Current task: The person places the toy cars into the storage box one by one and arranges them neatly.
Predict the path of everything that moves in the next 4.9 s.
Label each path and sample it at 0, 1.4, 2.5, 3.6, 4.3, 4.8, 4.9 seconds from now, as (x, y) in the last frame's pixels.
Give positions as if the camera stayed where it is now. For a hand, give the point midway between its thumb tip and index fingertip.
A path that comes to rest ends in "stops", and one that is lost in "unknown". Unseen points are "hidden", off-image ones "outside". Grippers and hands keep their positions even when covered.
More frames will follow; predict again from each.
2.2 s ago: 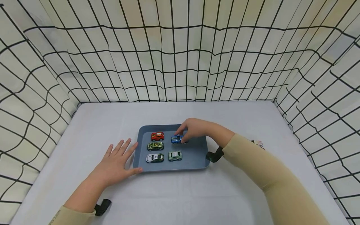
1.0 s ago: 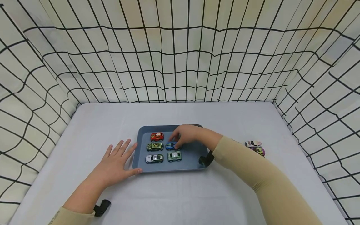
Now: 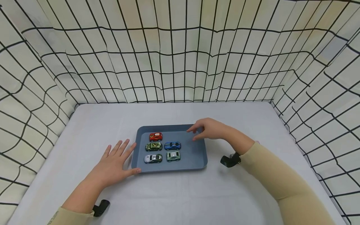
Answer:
green and white striped toy car: hidden (237, 158) (233, 150) (193, 134) (180, 135) (175, 137) (174, 137)
right hand: (184, 136) (229, 157) (225, 150) (185, 135) (171, 136) (167, 138) (166, 138)

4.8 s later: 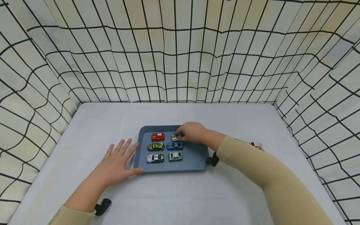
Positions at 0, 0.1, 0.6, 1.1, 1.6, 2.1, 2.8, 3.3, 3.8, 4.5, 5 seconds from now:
white and pink toy car: (256, 145) (256, 145) (256, 145) (256, 145) (256, 145) (256, 145) (256, 145) (254, 144) (253, 144) (251, 142) (243, 137)
right hand: (170, 138) (168, 138) (166, 137) (167, 134) (177, 130) (207, 130) (242, 138) (244, 143) (243, 143) (241, 141) (233, 136)

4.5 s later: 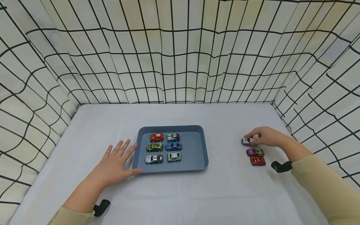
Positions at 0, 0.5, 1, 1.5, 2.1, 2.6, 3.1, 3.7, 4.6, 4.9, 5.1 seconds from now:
white and pink toy car: (249, 141) (242, 136) (218, 136) (198, 141) (193, 153) stops
right hand: (239, 140) (231, 136) (209, 136) (190, 140) (184, 152) (183, 155) (183, 154) (189, 146) (227, 146) (238, 146) (240, 149)

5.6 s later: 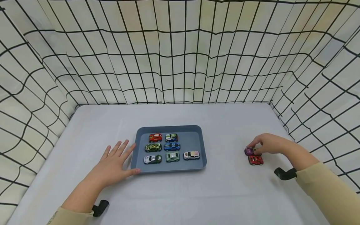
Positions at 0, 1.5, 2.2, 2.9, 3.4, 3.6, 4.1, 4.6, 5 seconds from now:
purple and green toy car: (253, 151) (241, 141) (210, 137) (191, 140) (191, 145) stops
right hand: (242, 151) (231, 141) (201, 137) (182, 140) (182, 145) (182, 145) (181, 143) (183, 141) (189, 139)

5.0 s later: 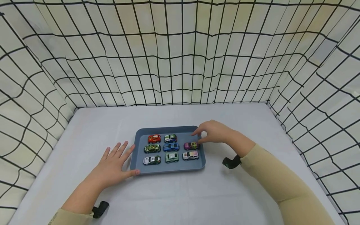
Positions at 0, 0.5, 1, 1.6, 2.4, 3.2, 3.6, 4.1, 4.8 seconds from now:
red toy car with dark markings: (253, 159) (253, 159) (253, 159) (253, 159) (249, 152) (214, 135) (193, 131) (189, 134) (189, 137)
right hand: (188, 139) (208, 143) (234, 149) (243, 158) (239, 152) (205, 136) (184, 132) (178, 135) (179, 137)

